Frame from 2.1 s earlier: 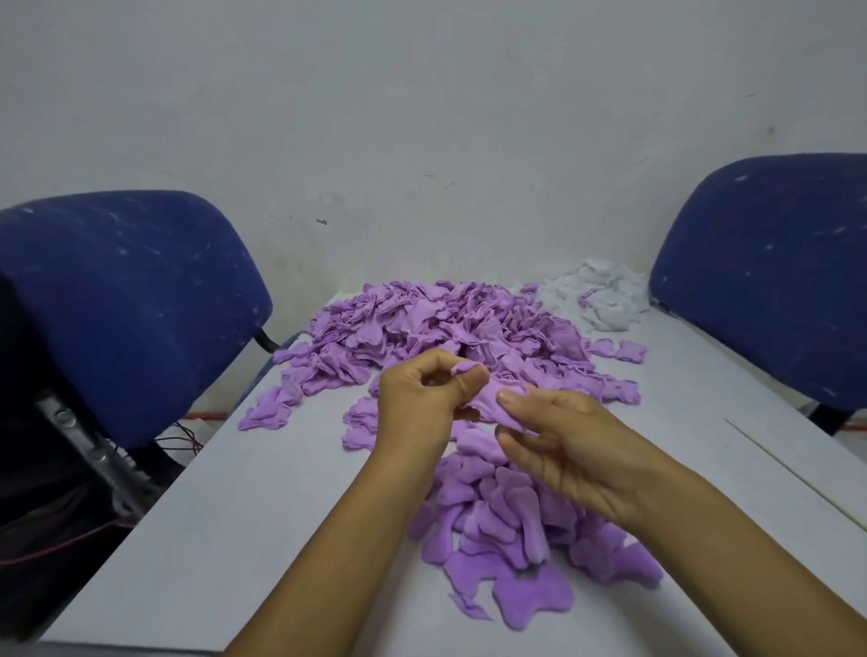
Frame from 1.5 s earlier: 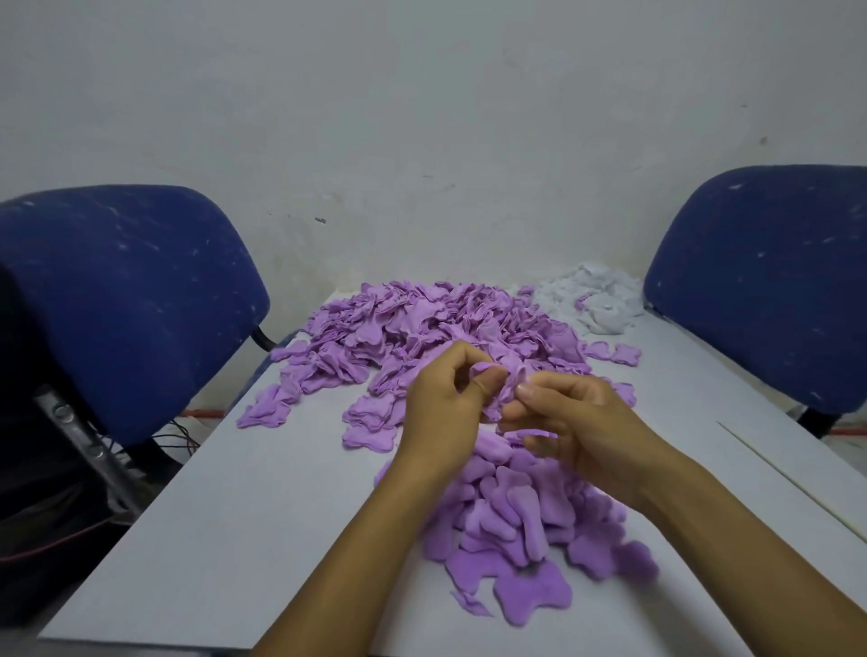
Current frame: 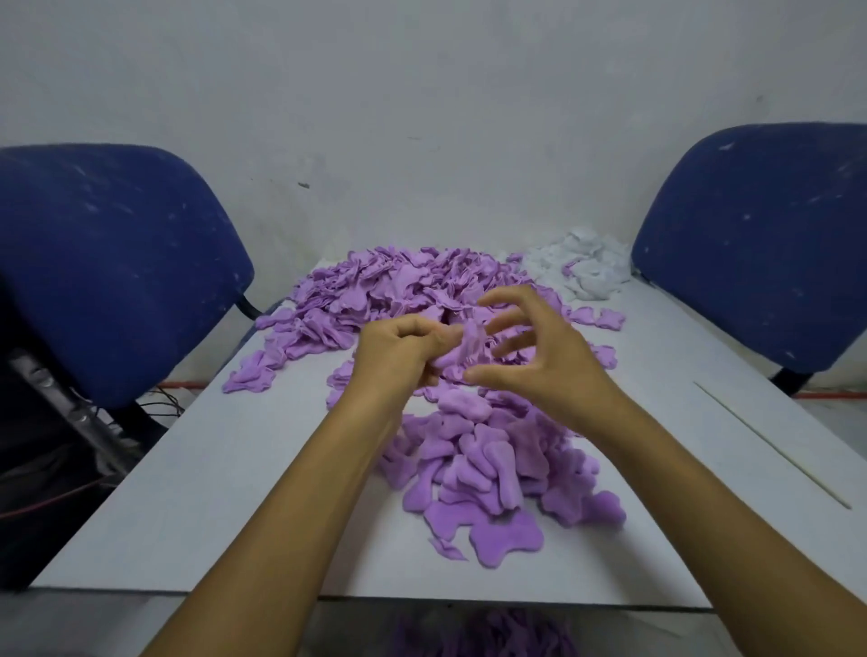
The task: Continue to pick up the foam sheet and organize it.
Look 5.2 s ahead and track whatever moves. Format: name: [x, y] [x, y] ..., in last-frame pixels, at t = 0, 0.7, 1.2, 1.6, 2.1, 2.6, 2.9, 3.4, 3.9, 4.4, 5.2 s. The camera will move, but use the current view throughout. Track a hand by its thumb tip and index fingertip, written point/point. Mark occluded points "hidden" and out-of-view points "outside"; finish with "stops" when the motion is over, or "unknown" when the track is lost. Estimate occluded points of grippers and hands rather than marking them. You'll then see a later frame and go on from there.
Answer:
purple bone-shaped foam piece: [462, 348] [471, 331] [474, 330] [494, 318] [446, 311] [476, 334] [480, 322] [497, 325] [498, 320] [467, 306] [476, 333]
left hand: [457, 331]/[454, 339] [458, 317]/[457, 331] [467, 322]/[467, 331] [508, 327]/[489, 338] [427, 300]/[421, 304] [476, 378]/[497, 346] [466, 321]/[484, 330] [490, 322]/[501, 348] [509, 338]/[497, 373] [453, 319]/[446, 299] [473, 335]/[468, 324]
right hand: [464, 371]/[475, 310] [461, 344]/[455, 353] [476, 340]/[487, 353] [501, 331]/[510, 335] [478, 320]/[467, 312] [482, 332]/[477, 316] [501, 315]/[493, 307] [515, 304]/[505, 296] [515, 308]/[501, 294] [487, 321]/[487, 286] [476, 327]/[462, 347]

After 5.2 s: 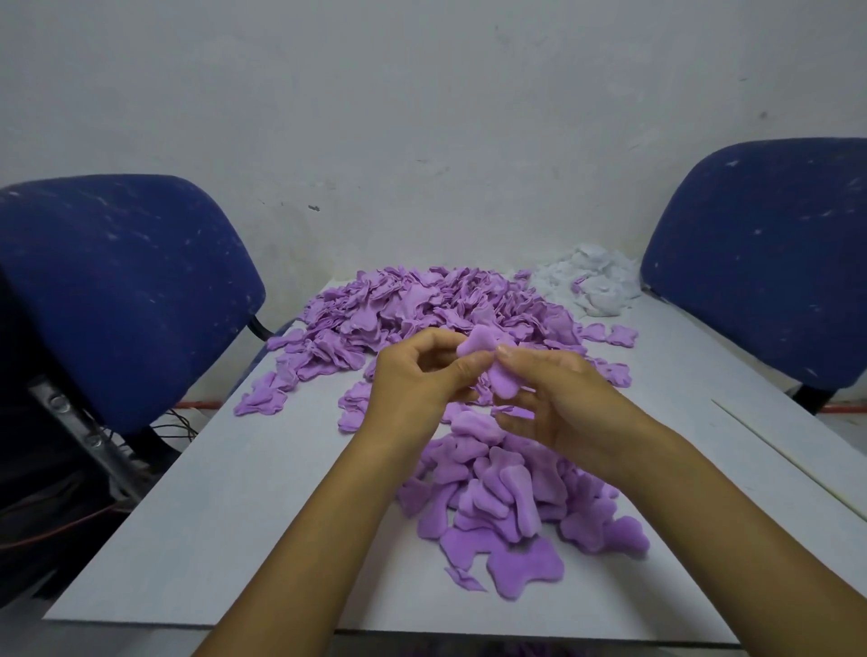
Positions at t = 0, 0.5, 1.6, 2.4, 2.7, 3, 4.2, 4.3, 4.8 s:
purple bone-shaped foam piece: [490, 356] [481, 360] [488, 370] [479, 453] stops
purple bone-shaped foam piece: hidden hidden hidden [459, 374] [465, 353] [487, 340] [517, 362] [511, 356] [477, 366]
left hand: [487, 357]/[481, 346] [474, 356]/[470, 365] [456, 337]/[475, 348] [440, 371]/[456, 366] [466, 368]/[469, 358] [485, 347]/[477, 343] [519, 363]/[518, 373] [523, 358]/[523, 368] [454, 349]/[457, 359]
right hand: [491, 350]/[477, 370] [489, 346]/[485, 355] [515, 352]/[512, 342] [467, 386]/[473, 385] [470, 352]/[468, 357] [489, 359]/[485, 352] [519, 368]/[525, 377] [525, 366]/[537, 370] [473, 387]/[487, 333]

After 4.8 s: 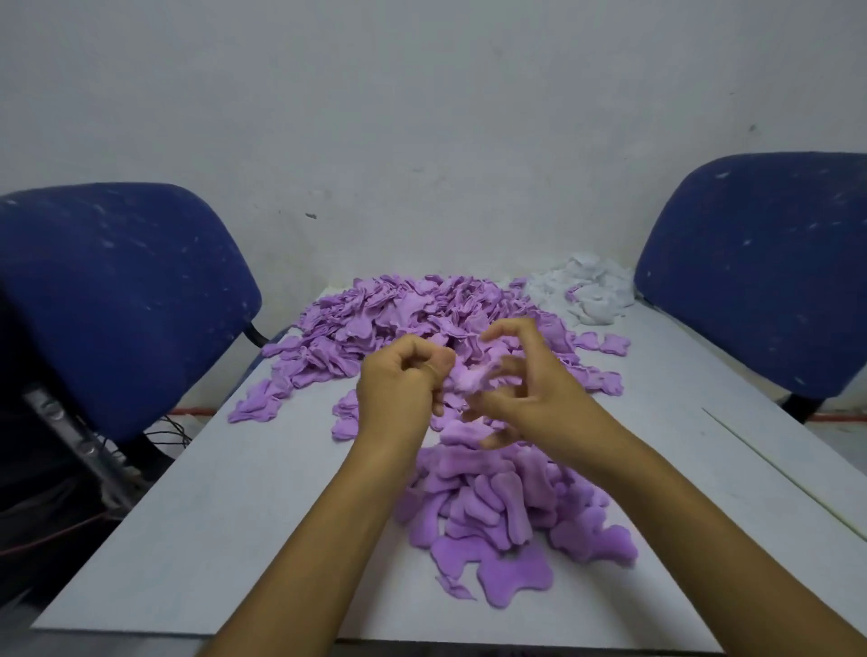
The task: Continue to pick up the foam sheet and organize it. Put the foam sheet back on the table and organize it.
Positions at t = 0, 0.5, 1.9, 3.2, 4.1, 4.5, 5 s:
purple bone-shaped foam piece: [467, 375] [480, 354] [478, 386] [475, 366] [475, 353] [474, 357] [570, 534]
left hand: [445, 358]/[448, 368] [462, 365]/[458, 364] [456, 363]/[461, 366] [466, 348]/[500, 359] [449, 376]/[454, 353] [461, 362]/[464, 354] [410, 329]/[438, 342]
right hand: [463, 396]/[478, 342] [469, 369]/[471, 372] [475, 389]/[494, 375] [484, 364]/[499, 355] [495, 348]/[500, 343] [495, 352]/[485, 345] [498, 345]/[486, 338]

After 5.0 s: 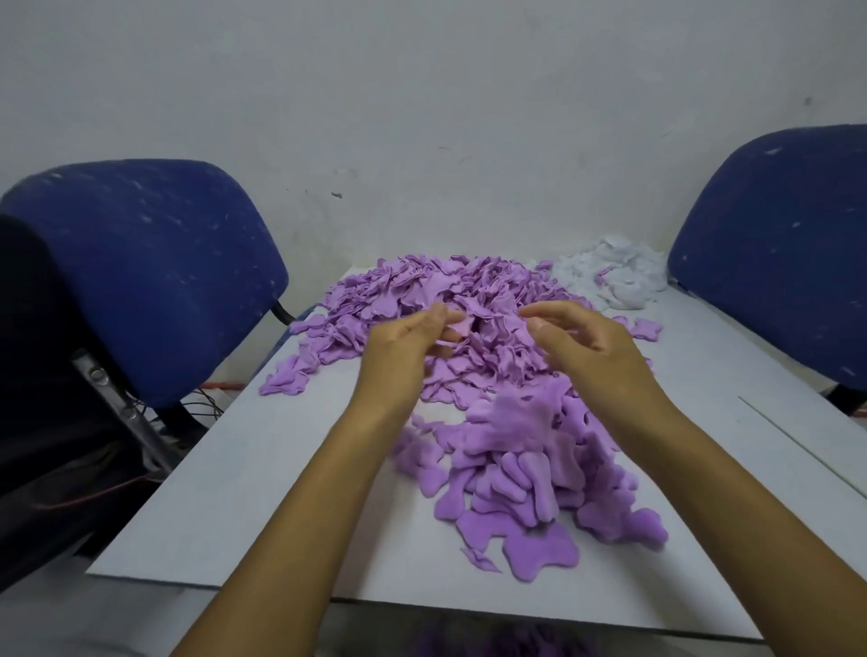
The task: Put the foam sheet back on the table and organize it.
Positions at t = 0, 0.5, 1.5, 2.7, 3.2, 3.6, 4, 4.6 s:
purple bone-shaped foam piece: hidden [374, 403] [499, 359] [515, 346] [494, 343] [501, 352] [525, 349] [489, 356]
left hand: [441, 304]/[469, 318] [368, 423]/[376, 404] [479, 345]/[480, 331] [497, 350]/[497, 352] [491, 336]/[494, 337] [502, 360]/[502, 353] [526, 345]/[522, 322] [472, 341]/[473, 349]
right hand: [531, 322]/[518, 315] [388, 415]/[382, 397] [494, 379]/[511, 324] [509, 363]/[502, 359] [499, 366]/[512, 369] [516, 363]/[524, 375] [523, 350]/[535, 358] [476, 366]/[472, 352]

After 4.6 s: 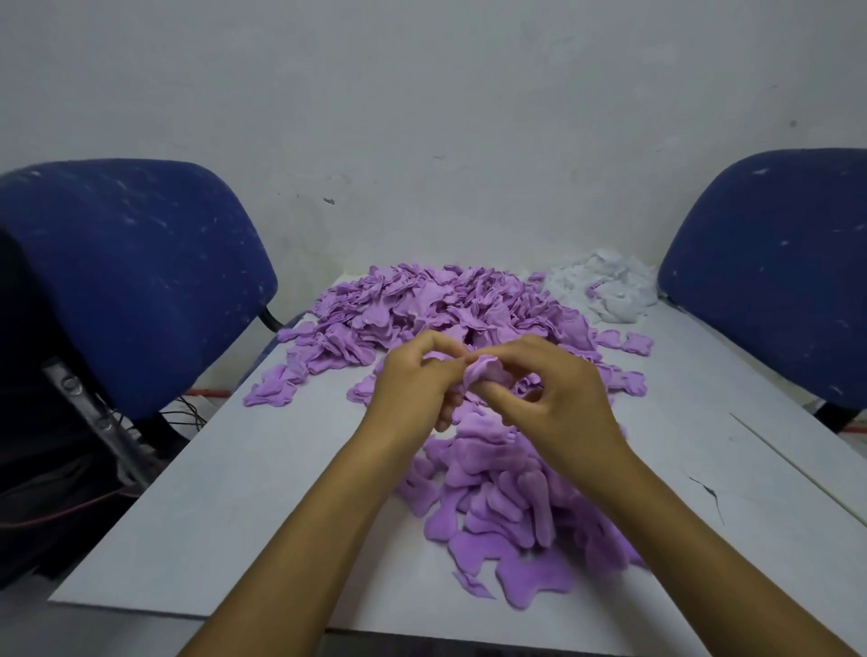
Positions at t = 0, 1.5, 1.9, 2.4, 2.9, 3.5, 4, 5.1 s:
purple bone-shaped foam piece: [485, 373] [497, 371] [486, 339] [502, 354] [514, 347] [490, 334] [505, 342] [448, 536]
left hand: [467, 356]/[469, 364] [492, 360]/[498, 351] [473, 340]/[461, 336] [507, 406]/[514, 374] [501, 349]/[514, 367] [482, 334]/[482, 326] [482, 345]/[488, 342] [433, 380]/[450, 358]
right hand: [471, 382]/[467, 368] [501, 368]/[532, 363] [486, 350]/[481, 335] [505, 348]/[508, 346] [511, 341]/[513, 342] [502, 343]/[501, 341] [524, 333]/[525, 335] [450, 368]/[449, 362]

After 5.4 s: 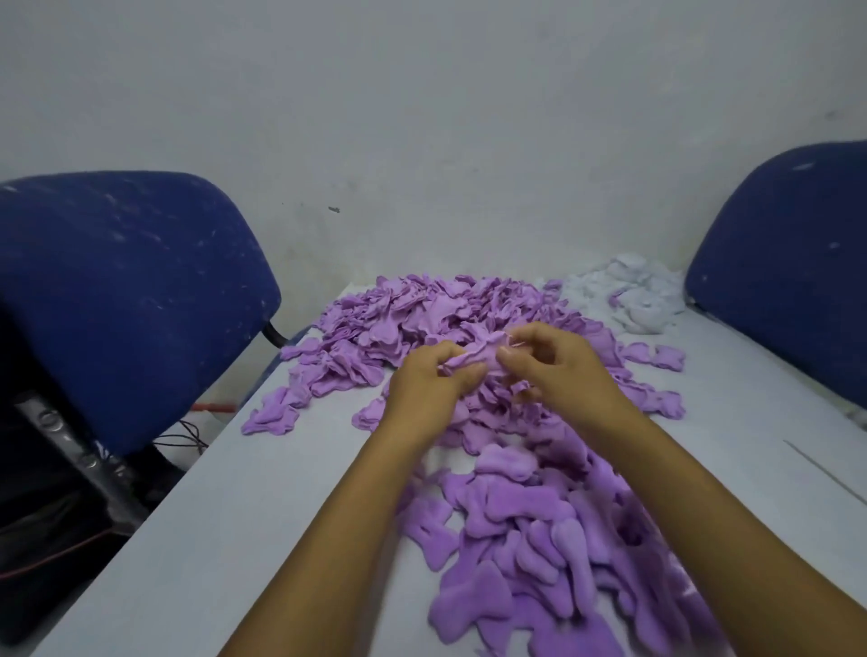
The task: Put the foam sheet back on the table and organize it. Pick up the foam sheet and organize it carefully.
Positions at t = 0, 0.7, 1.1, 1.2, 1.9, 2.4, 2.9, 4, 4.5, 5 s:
purple bone-shaped foam piece: [480, 354] [527, 410] [534, 383] [528, 397] [529, 383] [564, 411] [543, 383] [571, 379] [510, 373] [542, 388]
left hand: [480, 368]/[477, 374] [506, 378]/[516, 369] [513, 375]/[514, 386] [503, 372]/[506, 381] [533, 384]/[537, 391] [544, 384]/[558, 386] [516, 358]/[534, 385] [581, 398]/[581, 417] [501, 357]/[495, 358] [531, 419]/[553, 403]
right hand: [498, 352]/[499, 346] [533, 417]/[524, 383] [535, 394]/[527, 401] [531, 397]/[532, 416] [546, 403]/[559, 419] [540, 391]/[577, 383] [529, 394]/[530, 389] [601, 386]/[600, 394] [543, 390]/[525, 365] [541, 389]/[545, 389]

